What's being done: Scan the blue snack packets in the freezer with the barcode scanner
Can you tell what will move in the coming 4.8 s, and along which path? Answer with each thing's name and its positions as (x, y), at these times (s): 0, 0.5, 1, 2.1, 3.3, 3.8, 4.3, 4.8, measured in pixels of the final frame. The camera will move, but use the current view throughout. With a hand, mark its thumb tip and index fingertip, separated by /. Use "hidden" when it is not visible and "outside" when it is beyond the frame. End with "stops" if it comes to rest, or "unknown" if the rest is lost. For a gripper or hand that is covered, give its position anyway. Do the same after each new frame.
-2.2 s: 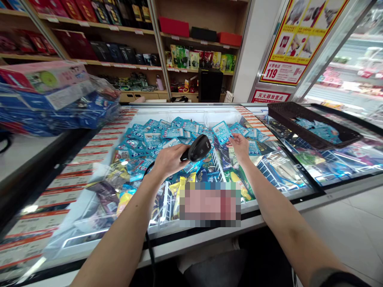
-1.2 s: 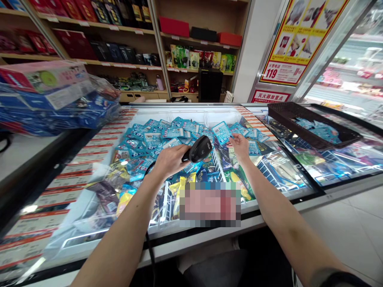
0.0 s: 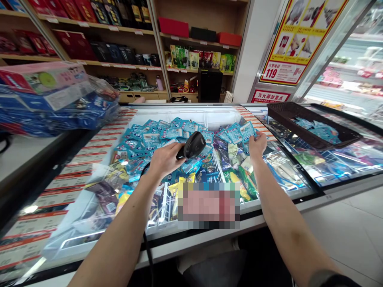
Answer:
blue snack packet: (205, 150) (205, 150) (205, 150) (209, 150) (218, 137) (218, 137) (236, 133) (250, 137)
right hand: (254, 137)/(258, 133) (243, 139)/(249, 137) (213, 150)/(215, 145) (211, 153)/(216, 146) (223, 140)/(228, 138) (223, 140)/(227, 138) (243, 132)/(246, 130) (259, 135)/(266, 134)

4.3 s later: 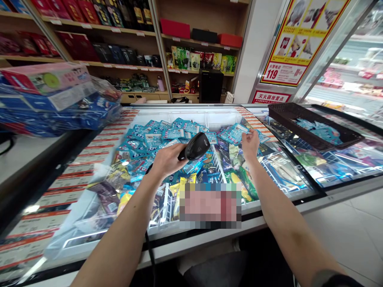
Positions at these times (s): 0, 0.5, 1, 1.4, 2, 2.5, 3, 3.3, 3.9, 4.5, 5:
blue snack packet: (238, 133) (251, 138) (253, 136) (254, 139) (254, 139) (254, 139) (254, 139) (254, 139) (254, 139) (254, 139) hidden
blue snack packet: (210, 138) (210, 138) (210, 138) (210, 138) (212, 145) (213, 145) (225, 137) (224, 137) (225, 136) (226, 136) (244, 130)
right hand: (245, 133)/(248, 131) (260, 136)/(267, 135) (247, 140)/(249, 137) (219, 150)/(216, 138) (218, 148)/(216, 143) (217, 151)/(219, 139) (224, 144)/(229, 133) (226, 142)/(229, 133) (227, 142)/(232, 132) (226, 142)/(232, 132) (244, 135)/(253, 129)

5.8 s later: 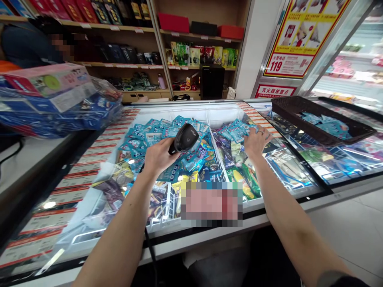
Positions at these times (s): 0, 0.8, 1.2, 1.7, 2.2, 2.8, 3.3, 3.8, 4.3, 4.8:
black handheld barcode scanner: (184, 139) (175, 136) (177, 136) (179, 138) (186, 142) (193, 147) (193, 148) (194, 148) (192, 147) (187, 144)
blue snack packet: hidden hidden hidden (206, 145) (207, 143) (213, 136) (218, 133) (218, 134) (223, 132) (240, 140)
left hand: (179, 151)/(176, 142) (172, 149)/(168, 140) (173, 149)/(170, 140) (174, 150)/(171, 141) (179, 154)/(179, 144) (182, 158)/(185, 147) (184, 158)/(186, 149) (184, 158)/(186, 150) (183, 157)/(185, 147) (180, 155)/(179, 144)

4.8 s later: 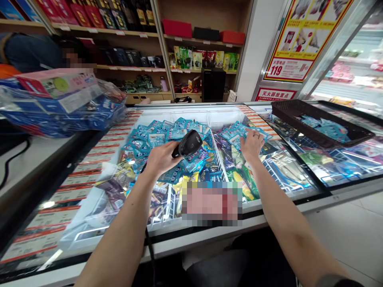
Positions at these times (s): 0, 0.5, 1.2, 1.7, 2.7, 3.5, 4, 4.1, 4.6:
black handheld barcode scanner: (189, 144) (188, 144) (176, 147) (175, 150) (177, 152) (188, 149) (196, 149) stops
blue snack packet: hidden hidden hidden (194, 151) (198, 151) (214, 134) stops
left hand: (181, 155)/(181, 145) (180, 155)/(180, 145) (169, 159)/(169, 148) (166, 161)/(167, 151) (168, 161)/(170, 152) (178, 160)/(180, 150) (187, 158)/(189, 149) (186, 159)/(189, 150) (183, 159)/(185, 150)
right hand: (243, 138)/(248, 132) (243, 139)/(243, 137) (204, 162)/(197, 153) (202, 162)/(197, 153) (206, 153)/(206, 147) (223, 138)/(224, 135) stops

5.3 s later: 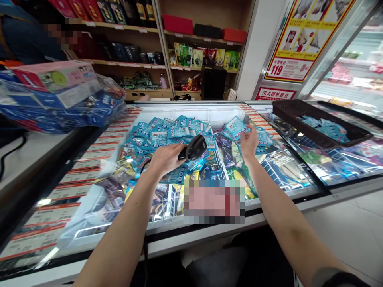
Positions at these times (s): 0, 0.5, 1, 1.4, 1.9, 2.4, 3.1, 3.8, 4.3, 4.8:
blue snack packet: (235, 128) (243, 131) (244, 133) (244, 133) (244, 133) (244, 133) (244, 133) (244, 133) (244, 133) hidden
blue snack packet: hidden (209, 141) (208, 141) (214, 145) (220, 142) (222, 135) (222, 134) (221, 134) (220, 135) (239, 130)
right hand: (243, 132)/(246, 127) (244, 134)/(244, 135) (220, 149)/(212, 142) (222, 144)/(218, 139) (219, 147)/(225, 136) (228, 137)/(228, 132) (230, 136)/(230, 131) (229, 137)/(229, 132) (229, 136)/(228, 132) (246, 132)/(248, 127)

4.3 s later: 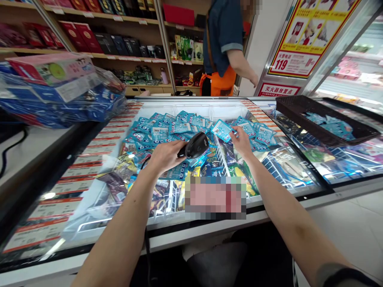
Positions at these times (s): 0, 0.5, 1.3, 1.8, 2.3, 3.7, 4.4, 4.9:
black handheld barcode scanner: (195, 146) (192, 143) (180, 138) (174, 134) (176, 136) (187, 143) stops
blue snack packet: (222, 131) (242, 126) (246, 129) (247, 133) (247, 133) (247, 133) (247, 133) hidden
blue snack packet: hidden hidden hidden hidden (204, 145) (220, 130) (219, 130) (240, 124)
left hand: (184, 155)/(187, 146) (181, 153)/(183, 143) (172, 149)/(171, 140) (168, 147)/(165, 137) (170, 148)/(167, 138) (178, 153)/(180, 144) stops
right hand: (231, 133)/(231, 128) (249, 128)/(251, 124) (241, 134)/(243, 128) (201, 158)/(194, 146) (210, 146)/(213, 140) (225, 136)/(228, 128) (225, 136)/(227, 128) (243, 130)/(248, 122)

